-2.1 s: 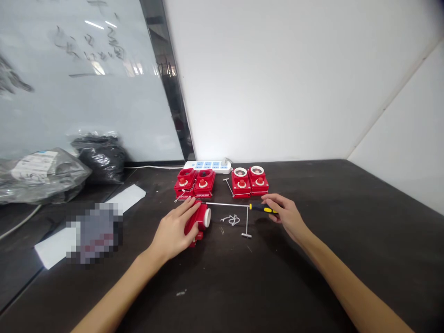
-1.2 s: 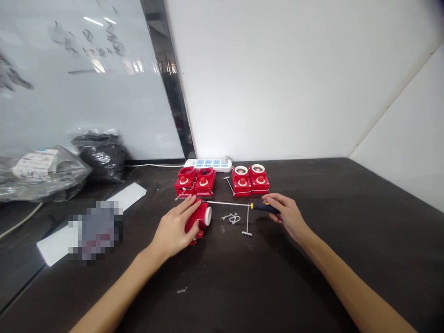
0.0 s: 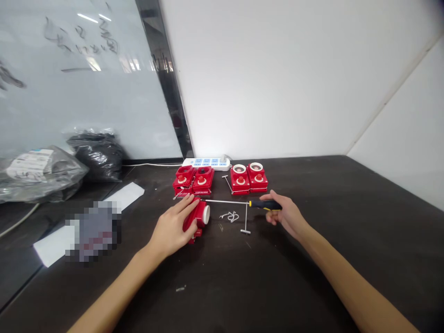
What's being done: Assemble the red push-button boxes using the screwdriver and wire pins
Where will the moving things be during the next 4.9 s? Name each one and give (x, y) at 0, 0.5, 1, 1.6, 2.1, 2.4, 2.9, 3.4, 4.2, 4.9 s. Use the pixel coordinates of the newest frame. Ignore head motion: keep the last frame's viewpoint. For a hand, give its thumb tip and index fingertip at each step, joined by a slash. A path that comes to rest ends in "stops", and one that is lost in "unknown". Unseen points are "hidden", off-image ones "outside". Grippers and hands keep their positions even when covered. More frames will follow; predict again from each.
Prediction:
black and yellow screwdriver: (248, 203) (248, 204) (248, 205) (249, 206) (249, 204) (249, 204) (251, 203) (258, 200) (264, 203) (256, 205)
left hand: (198, 220)/(199, 202) (198, 220)/(199, 202) (198, 220)/(198, 202) (198, 220)/(198, 202) (198, 220)/(198, 201) (198, 220)/(199, 202) (198, 220)/(199, 202) (209, 206)/(207, 194) (215, 217)/(204, 207) (203, 219)/(203, 201)
right hand: (269, 193)/(263, 199) (264, 202)/(263, 197) (265, 197)/(262, 199) (264, 200)/(263, 200) (266, 202)/(264, 199) (266, 201)/(264, 198) (270, 200)/(268, 197) (278, 197)/(275, 193) (284, 197)/(284, 195) (275, 200)/(275, 198)

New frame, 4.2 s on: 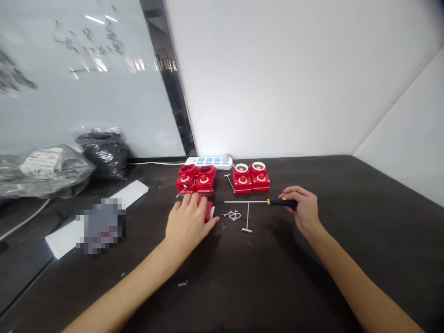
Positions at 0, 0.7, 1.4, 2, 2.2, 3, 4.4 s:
red push-button box with white ring: (201, 215) (198, 214) (196, 214) (185, 214) (185, 213) (187, 215) (183, 214)
black and yellow screwdriver: (265, 202) (256, 204) (254, 203) (249, 205) stops
left hand: (215, 215)/(205, 205) (204, 216)/(204, 199) (202, 215)/(198, 197) (192, 207)/(190, 191) (189, 206)/(188, 191) (195, 209)/(192, 192) (187, 204)/(185, 191)
right hand: (285, 196)/(285, 194) (276, 199)/(276, 197) (273, 200)/(273, 199) (268, 203)/(266, 203) (267, 203)/(265, 203) (267, 203)/(264, 203) (267, 207)/(264, 208)

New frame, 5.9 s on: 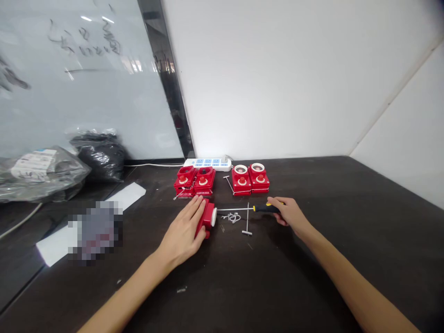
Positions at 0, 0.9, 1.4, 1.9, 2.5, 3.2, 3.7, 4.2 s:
right hand: (267, 198)/(270, 209) (266, 204)/(263, 206) (268, 214)/(261, 205) (265, 203)/(266, 205) (266, 211)/(263, 208) (264, 204)/(262, 209) (264, 204)/(262, 207) (264, 210)/(265, 220)

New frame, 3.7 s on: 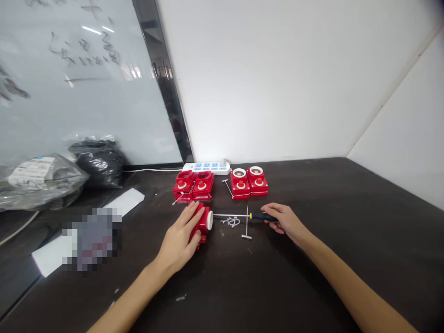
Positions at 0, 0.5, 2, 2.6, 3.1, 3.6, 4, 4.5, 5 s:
left hand: (198, 229)/(204, 208) (197, 229)/(205, 209) (196, 229)/(203, 209) (196, 229)/(203, 210) (196, 229)/(202, 210) (196, 229)/(203, 210) (196, 230)/(204, 210) (194, 229)/(206, 210) (208, 224)/(207, 208)
right hand: (263, 208)/(261, 211) (263, 214)/(265, 224) (263, 214)/(259, 212) (263, 209)/(262, 209) (265, 219)/(260, 210) (264, 213)/(258, 206) (262, 208)/(259, 210) (266, 209)/(261, 211) (263, 211)/(259, 212)

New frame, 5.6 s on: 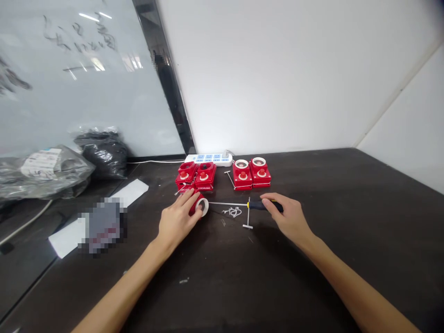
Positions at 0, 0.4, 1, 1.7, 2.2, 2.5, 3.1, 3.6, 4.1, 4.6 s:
red push-button box with white ring: (195, 207) (195, 208) (205, 208) (201, 208) (204, 212) (204, 212) (199, 212) (198, 214) (195, 213) (193, 213)
black and yellow screwdriver: (246, 204) (246, 204) (264, 197) (257, 198) (257, 201) (256, 201) (254, 202) (255, 202) (253, 206) (253, 208)
left hand: (199, 204)/(200, 195) (201, 205)/(201, 195) (213, 202)/(212, 189) (207, 203)/(207, 191) (209, 207)/(208, 196) (210, 209)/(209, 197) (206, 205)/(204, 196) (206, 207)/(204, 196) (204, 206)/(202, 194) (199, 205)/(199, 193)
right hand: (265, 201)/(260, 200) (268, 211)/(257, 200) (286, 195)/(282, 188) (282, 191)/(274, 188) (274, 192)/(272, 191) (277, 189)/(271, 192) (272, 196)/(268, 194) (274, 195)/(271, 193) (276, 207)/(268, 193) (275, 221)/(269, 200)

